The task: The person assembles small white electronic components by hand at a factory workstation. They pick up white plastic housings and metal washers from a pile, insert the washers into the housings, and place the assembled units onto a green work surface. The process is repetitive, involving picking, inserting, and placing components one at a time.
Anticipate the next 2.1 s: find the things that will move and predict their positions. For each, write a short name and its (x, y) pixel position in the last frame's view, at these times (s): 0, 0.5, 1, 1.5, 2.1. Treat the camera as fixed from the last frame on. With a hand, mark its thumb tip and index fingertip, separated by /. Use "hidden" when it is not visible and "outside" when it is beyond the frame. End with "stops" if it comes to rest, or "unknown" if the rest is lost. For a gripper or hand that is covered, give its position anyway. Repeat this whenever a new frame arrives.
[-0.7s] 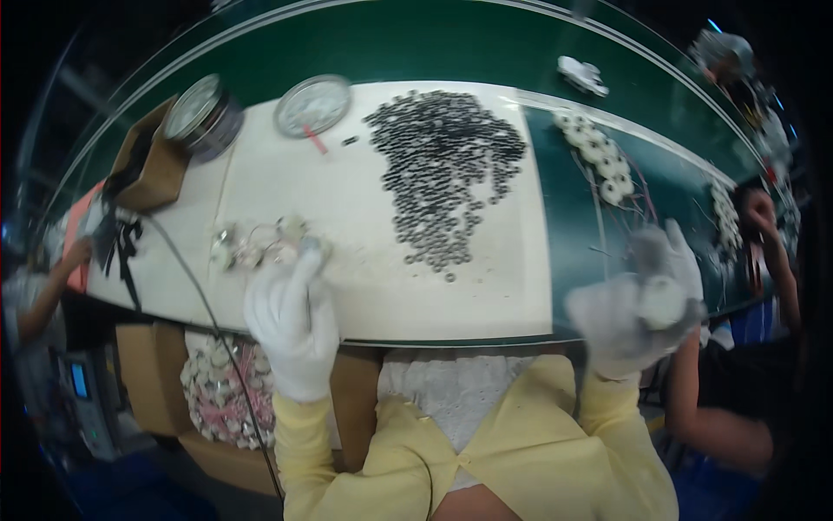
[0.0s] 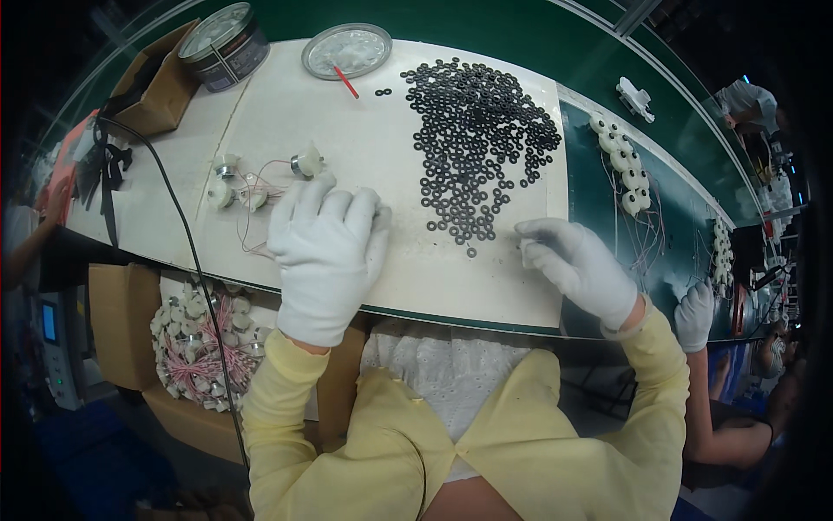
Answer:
white plastic motor housing with wires: (531, 251) (505, 243) (515, 269) (530, 257) (566, 247)
left hand: (374, 214)/(366, 200) (373, 228)/(366, 211) (365, 231)/(364, 210) (362, 231)/(359, 210) (343, 231)/(344, 211)
right hand: (529, 254)/(518, 232) (505, 250)/(501, 222) (515, 284)/(518, 257) (531, 253)/(530, 240) (563, 244)/(574, 228)

